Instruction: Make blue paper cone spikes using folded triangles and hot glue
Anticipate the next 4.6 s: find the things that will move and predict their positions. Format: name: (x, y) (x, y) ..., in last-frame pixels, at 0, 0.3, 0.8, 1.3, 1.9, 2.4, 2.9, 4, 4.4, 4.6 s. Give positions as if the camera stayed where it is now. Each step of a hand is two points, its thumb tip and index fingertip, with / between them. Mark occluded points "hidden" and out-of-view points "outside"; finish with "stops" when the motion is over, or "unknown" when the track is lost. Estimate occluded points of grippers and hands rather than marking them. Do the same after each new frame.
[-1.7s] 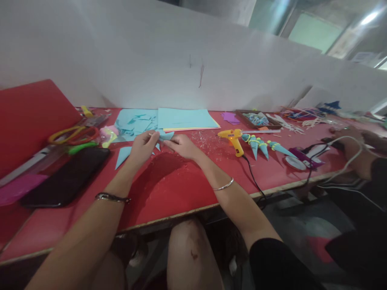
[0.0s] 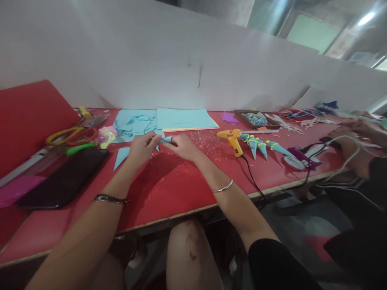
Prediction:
right hand: (161, 143)/(167, 149) (167, 142)/(161, 140) (160, 143)/(167, 153) (163, 144)/(160, 141) (162, 136)/(161, 143) (163, 136)/(159, 141) (164, 141)/(158, 137) (159, 141)/(160, 146) (164, 142)/(162, 143) (160, 142)/(160, 147)

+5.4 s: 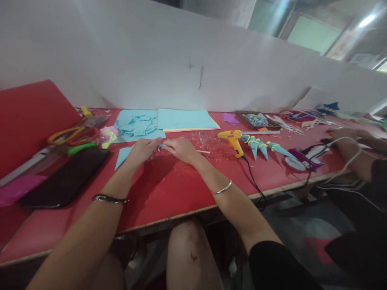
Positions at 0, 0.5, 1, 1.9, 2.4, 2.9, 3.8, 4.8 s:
thin wooden stick: (186, 149) (188, 145) (188, 146) (192, 144) stops
bunch of curled blue paper triangles: (161, 146) (160, 145) (160, 145) (148, 136) (160, 140) (164, 136) (165, 139) (167, 143)
left hand: (161, 138)/(154, 152) (160, 140)/(153, 151) (159, 138)/(153, 150) (150, 132)/(150, 141) (160, 137)/(160, 140) (162, 139)/(162, 138) (163, 142)/(165, 145) (160, 140)/(161, 141)
right hand: (161, 147)/(164, 150) (163, 146)/(165, 146) (161, 145)/(165, 144) (184, 136)/(181, 132) (161, 146)/(159, 141) (166, 141)/(162, 135) (171, 139)/(164, 135) (173, 142)/(173, 144)

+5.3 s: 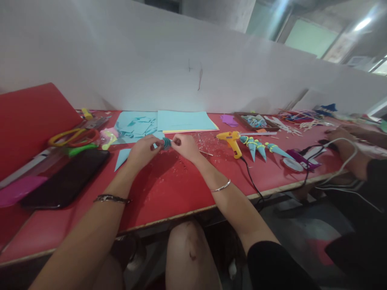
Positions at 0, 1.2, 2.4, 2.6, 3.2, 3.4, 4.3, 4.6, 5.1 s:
curled blue paper piece: (172, 144) (172, 144) (172, 144) (172, 145) (169, 135) (164, 135) stops
right hand: (172, 143)/(173, 146) (165, 140)/(167, 142) (175, 141)/(175, 140) (176, 147)/(173, 144) (177, 135)/(172, 135) (172, 137)/(167, 138) (166, 138)/(168, 134) stops

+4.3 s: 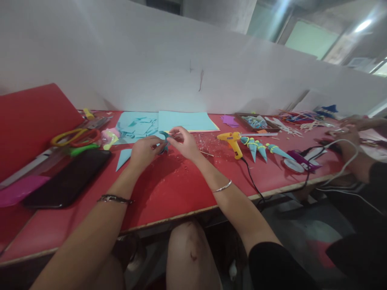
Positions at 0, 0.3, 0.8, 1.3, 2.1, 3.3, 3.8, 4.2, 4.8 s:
curled blue paper piece: (164, 135) (163, 135) (164, 136) (164, 134) (162, 134) (167, 136) (165, 134) (168, 136) (172, 139)
left hand: (165, 142)/(164, 148) (163, 142)/(162, 147) (164, 142)/(164, 146) (163, 141)/(163, 138) (162, 142)/(165, 141) (165, 145)/(168, 145) (164, 144)/(168, 143) (165, 144)/(169, 143) (169, 147)/(172, 146)
right hand: (167, 139)/(170, 134) (166, 140)/(169, 136) (169, 140)/(168, 136) (169, 139)/(169, 135) (167, 140)/(170, 134) (173, 135)/(173, 136) (169, 140)/(170, 137) (173, 140)/(171, 136) (176, 138)/(174, 137)

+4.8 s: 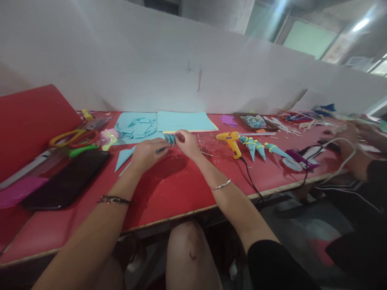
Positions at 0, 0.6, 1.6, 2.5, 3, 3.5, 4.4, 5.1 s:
yellow hot glue gun: (230, 141) (230, 141) (230, 141) (230, 141) (230, 141) (230, 141) (220, 139) (197, 155)
bunch of curled blue paper triangles: (165, 145) (161, 147) (161, 148) (166, 162) (168, 157) (174, 167) (169, 171) (169, 172)
curled blue paper piece: (171, 139) (169, 134) (178, 138) (174, 152) stops
left hand: (168, 147)/(171, 146) (157, 140)/(161, 140) (156, 147)/(159, 146) (157, 163)/(160, 163) (158, 163)/(159, 161) (154, 163)/(170, 163) (161, 167)/(166, 171) (160, 168)/(167, 169)
right hand: (175, 138)/(173, 137) (177, 138)/(176, 138) (181, 138)/(180, 138) (185, 144)/(177, 142) (185, 140)/(179, 140) (236, 155)/(242, 158) (218, 153)/(226, 143) (201, 169)/(204, 158)

